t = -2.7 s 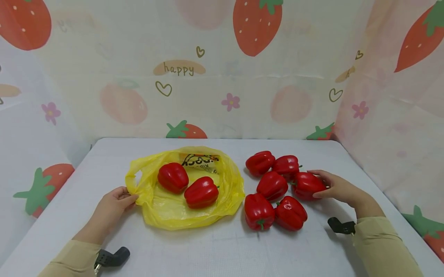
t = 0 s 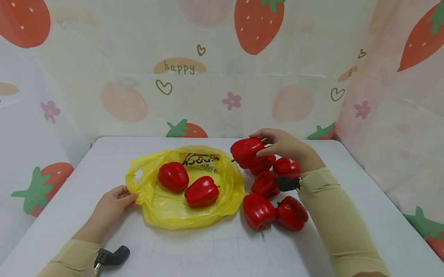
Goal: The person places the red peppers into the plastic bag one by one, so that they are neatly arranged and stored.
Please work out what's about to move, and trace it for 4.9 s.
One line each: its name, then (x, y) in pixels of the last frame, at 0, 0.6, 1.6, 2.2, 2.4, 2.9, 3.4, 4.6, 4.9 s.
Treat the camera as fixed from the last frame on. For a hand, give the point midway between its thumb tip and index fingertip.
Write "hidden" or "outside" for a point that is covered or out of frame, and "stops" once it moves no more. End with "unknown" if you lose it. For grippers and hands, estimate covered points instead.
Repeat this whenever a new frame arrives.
red bell pepper: (247, 152) (214, 154) (195, 161) (197, 164) (196, 167) (199, 173) stops
right hand: (248, 146) (216, 148) (199, 154) (202, 158) (203, 161) (202, 161) (205, 157) (247, 143) (264, 143)

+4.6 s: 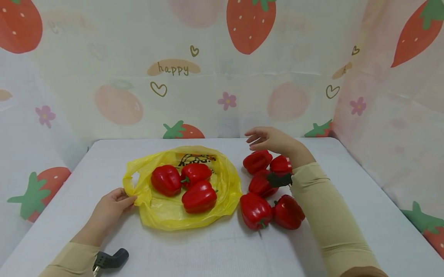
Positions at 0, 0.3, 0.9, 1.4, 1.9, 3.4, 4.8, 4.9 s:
red bell pepper: (281, 165) (281, 165) (281, 165) (281, 165) (284, 166) (287, 163) (248, 147) (242, 148)
right hand: (243, 143) (260, 142) (276, 149) (282, 156) (282, 161) (285, 160) (250, 147) (245, 147)

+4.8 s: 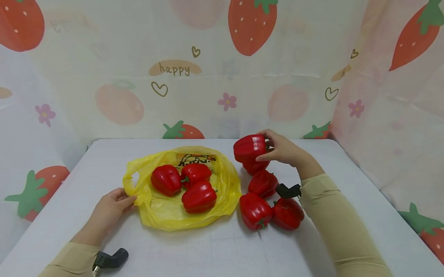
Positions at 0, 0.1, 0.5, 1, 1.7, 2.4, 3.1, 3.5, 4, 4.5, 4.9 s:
red bell pepper: (250, 148) (244, 149) (225, 153) (205, 161) (176, 178) (171, 186) (167, 191) (169, 202) (169, 202) (166, 204) (166, 205)
right hand: (250, 148) (245, 148) (227, 151) (209, 158) (180, 174) (175, 180) (171, 183) (174, 186) (173, 185) (178, 189) (178, 185)

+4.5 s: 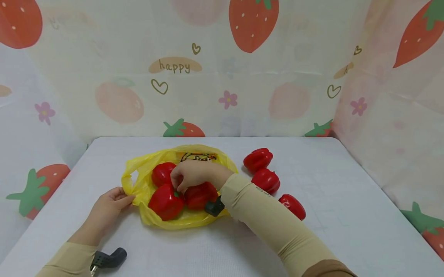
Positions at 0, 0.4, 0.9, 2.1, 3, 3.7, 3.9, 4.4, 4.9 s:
red bell pepper: (293, 207) (293, 207) (293, 207) (293, 207) (293, 207) (289, 212) (288, 211) (288, 205) (287, 199)
right hand: (178, 187) (178, 184) (187, 173) (242, 159) (271, 185) (275, 201) (275, 200) (277, 196) (278, 190)

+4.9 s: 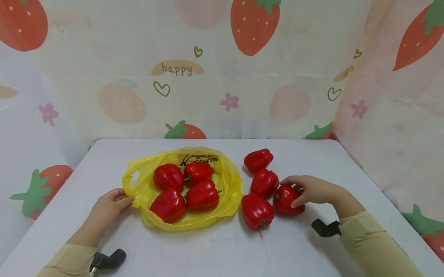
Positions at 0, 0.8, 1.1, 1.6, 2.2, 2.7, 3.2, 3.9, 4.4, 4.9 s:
red bell pepper: (289, 200) (288, 199) (289, 198) (287, 197) (289, 183) (274, 170) (251, 163) (225, 165) (221, 169) (217, 172)
right hand: (279, 192) (280, 193) (281, 193) (281, 190) (282, 179) (270, 167) (248, 159) (223, 161) (220, 165) (215, 167)

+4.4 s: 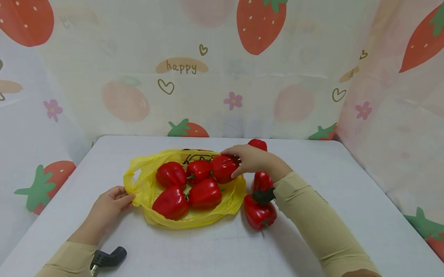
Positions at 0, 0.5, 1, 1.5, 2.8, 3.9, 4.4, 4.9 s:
red bell pepper: (224, 168) (220, 171) (221, 178) (223, 182) stops
red bell pepper: (262, 182) (262, 182) (262, 182) (262, 182) (262, 182) (273, 183) stops
right hand: (223, 164) (218, 166) (219, 171) (222, 165) (250, 159) (266, 172) (269, 175) (267, 177)

